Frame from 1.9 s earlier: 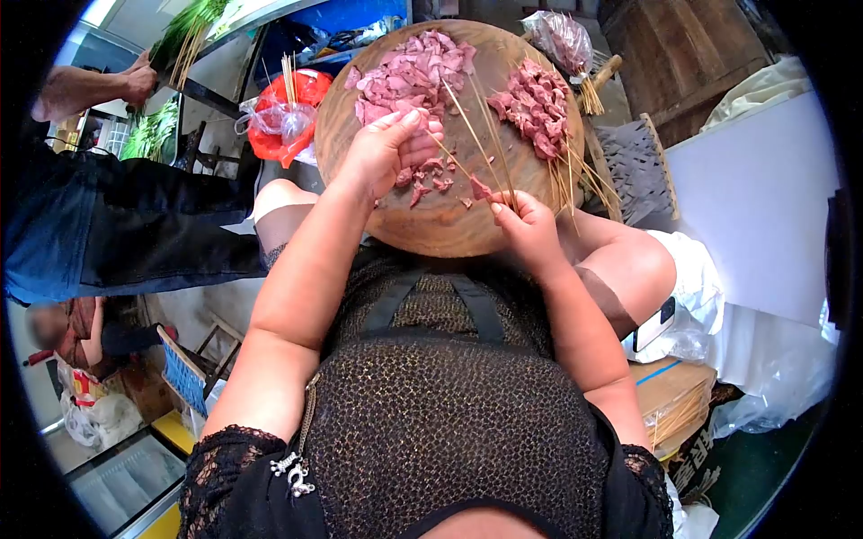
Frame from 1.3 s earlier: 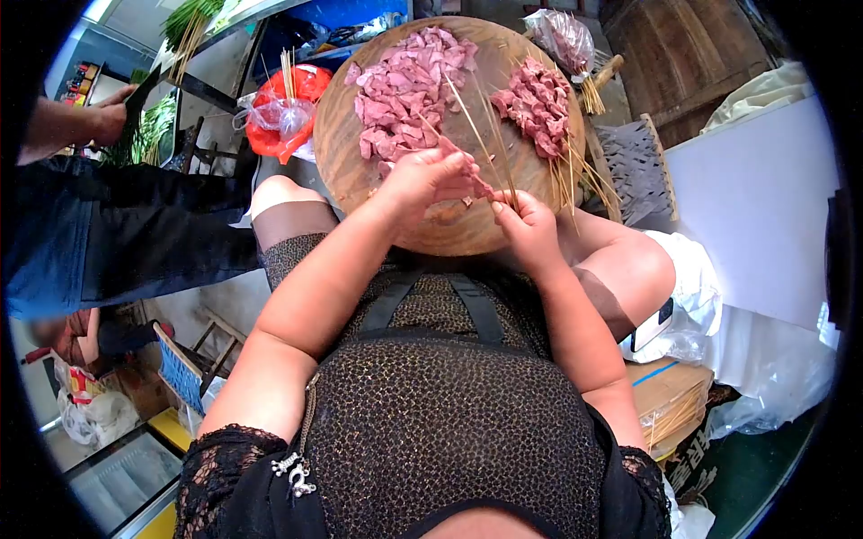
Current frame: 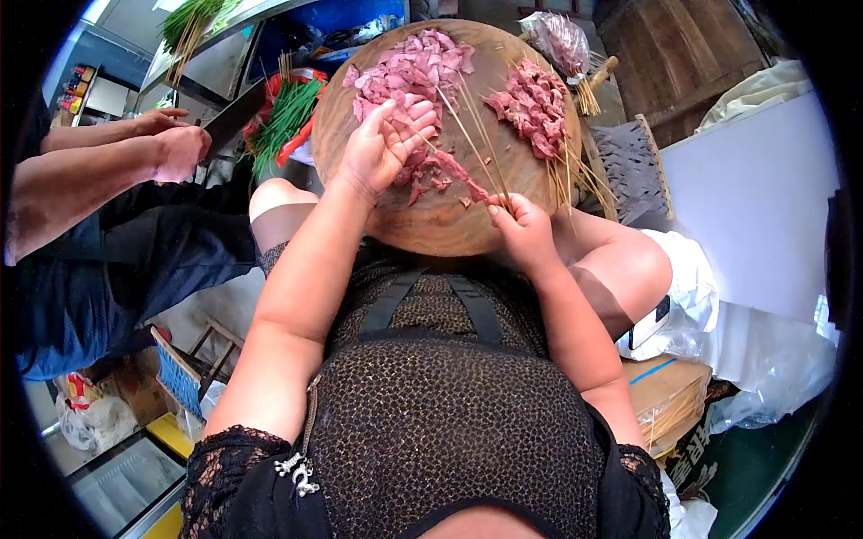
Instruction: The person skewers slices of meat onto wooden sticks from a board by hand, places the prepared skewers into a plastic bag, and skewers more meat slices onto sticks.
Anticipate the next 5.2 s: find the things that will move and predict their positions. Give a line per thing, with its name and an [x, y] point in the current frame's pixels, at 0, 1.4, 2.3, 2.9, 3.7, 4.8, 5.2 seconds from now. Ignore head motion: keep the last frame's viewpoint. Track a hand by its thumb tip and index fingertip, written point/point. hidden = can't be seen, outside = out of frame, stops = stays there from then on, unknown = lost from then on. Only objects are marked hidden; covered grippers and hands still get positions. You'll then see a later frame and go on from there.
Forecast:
wooden skewer with meat: [454, 168] [464, 165] [462, 158] [443, 155] [472, 132] [449, 169] [455, 163]
bunch of wooden sticks: [484, 146] [495, 146] [496, 149] [478, 142] [513, 128] [481, 146] [489, 142]
raw meat slice: hidden hidden hidden hidden [380, 141] [390, 112] [402, 107]
left hand: [391, 104]/[418, 99] [425, 113]/[435, 104] [428, 116]/[444, 115] [420, 101]/[431, 100] [371, 148]/[380, 138] [382, 105]/[389, 103] [396, 103]/[406, 102]
right hand: [491, 209]/[488, 205] [495, 207]/[490, 202] [493, 201]/[489, 196] [482, 205]/[473, 199] [505, 190]/[497, 183] [491, 213]/[482, 208] [499, 212]/[491, 206]

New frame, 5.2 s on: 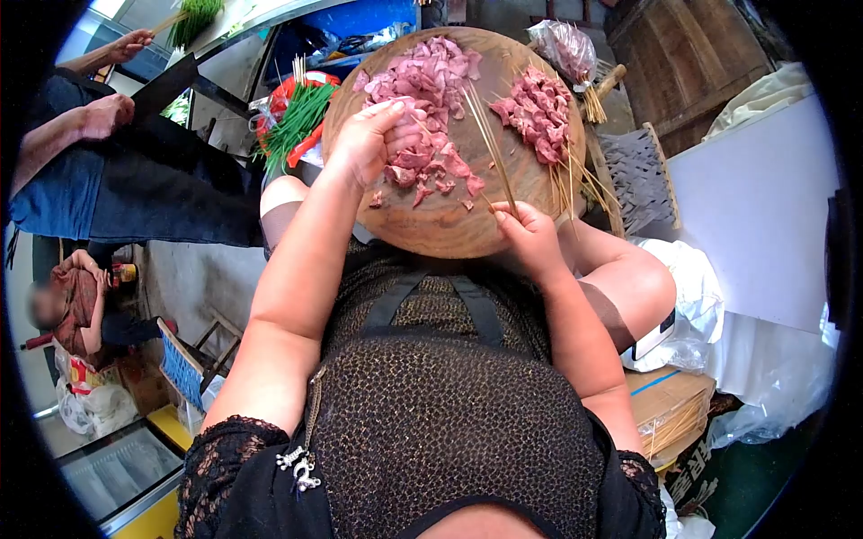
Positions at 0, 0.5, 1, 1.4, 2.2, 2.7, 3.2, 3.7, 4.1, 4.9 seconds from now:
wooden skewer with meat: [457, 166] [467, 158] [541, 128] hidden hidden hidden hidden hidden hidden hidden
bunch of wooden sticks: [491, 146] [503, 142] [547, 96] [480, 136] [479, 142] [482, 142] [487, 141] [489, 144] [487, 142] [519, 128]
wooden skewer with meat: hidden hidden hidden hidden [443, 161] [443, 158] [450, 155] [454, 157] [452, 158] [480, 138]
raw meat slice: [406, 110] [428, 115] hidden hidden hidden hidden hidden hidden hidden hidden
raw meat slice: hidden hidden hidden hidden [379, 104] [385, 104] [416, 115] [419, 110] [422, 119] [488, 155]
left hand: [400, 106]/[411, 105] [412, 105]/[425, 112] [389, 129]/[395, 124] [406, 151]/[398, 148] [386, 109]/[392, 107] [393, 108]/[402, 109] [422, 120]/[425, 114] [406, 102]/[416, 99] [407, 107]/[422, 106] [397, 169]/[405, 161]
right hand: [499, 214]/[491, 208] [505, 211]/[497, 205] [565, 158]/[566, 145] [499, 196]/[497, 208] [483, 205]/[477, 197] [486, 202]/[480, 196] [488, 200]/[483, 191] [489, 202]/[483, 194] [489, 203]/[483, 194] [510, 187]/[505, 178]

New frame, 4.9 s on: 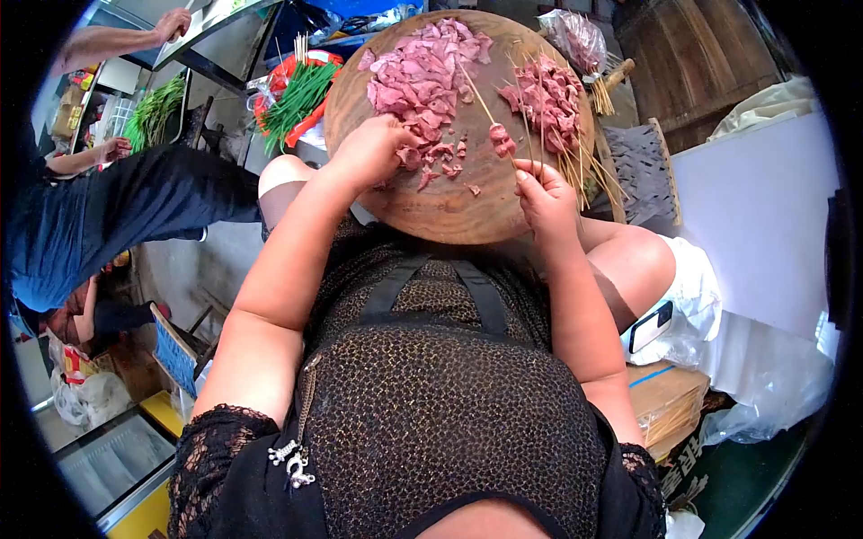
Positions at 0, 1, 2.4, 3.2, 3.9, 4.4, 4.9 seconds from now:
bunch of wooden sticks: [533, 115] [491, 129] [498, 127] [493, 126] [528, 124] [497, 138] [480, 106]
wooden skewer with meat: [492, 123] [450, 145] [463, 139] [460, 135] [485, 119] [448, 143] [439, 113]
raw meat slice: [500, 140] [466, 162] [473, 156] hidden hidden hidden hidden
raw meat slice: [410, 136] [403, 98] [431, 94] [460, 127] [485, 118] [453, 147] [440, 116]
raw meat slice: hidden hidden hidden hidden [384, 123] [369, 96] [374, 44]
left hand: [404, 150]/[413, 142] [399, 90]/[411, 91] [429, 94]/[438, 91] [453, 105]/[466, 100] [391, 119]/[382, 115] [363, 89]/[374, 84] [381, 43]/[388, 43]
right hand: [521, 174]/[516, 165] [492, 190]/[485, 185] [493, 186]/[489, 179] [489, 186]/[481, 178] [511, 177]/[504, 166] [497, 197]/[488, 189] [473, 168]/[471, 159]

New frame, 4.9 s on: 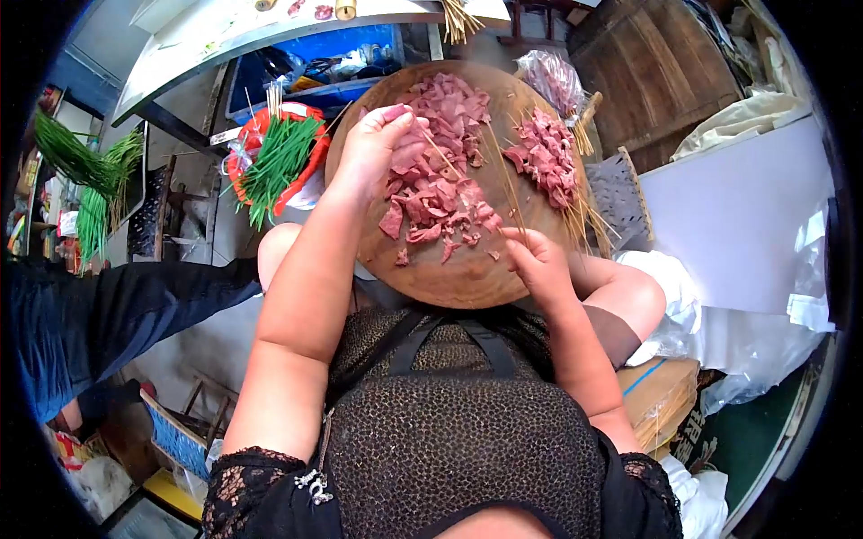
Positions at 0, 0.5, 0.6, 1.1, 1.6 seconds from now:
bunch of wooden sticks: [508, 182] [517, 193] [516, 193] [513, 196] [512, 199]
raw meat slice: [398, 115] [405, 120] [407, 124] [427, 136] [433, 136]
left hand: [407, 114]/[412, 113] [420, 124]/[418, 118] [421, 130]/[420, 124] [422, 127]/[433, 132] [428, 130]/[439, 134]

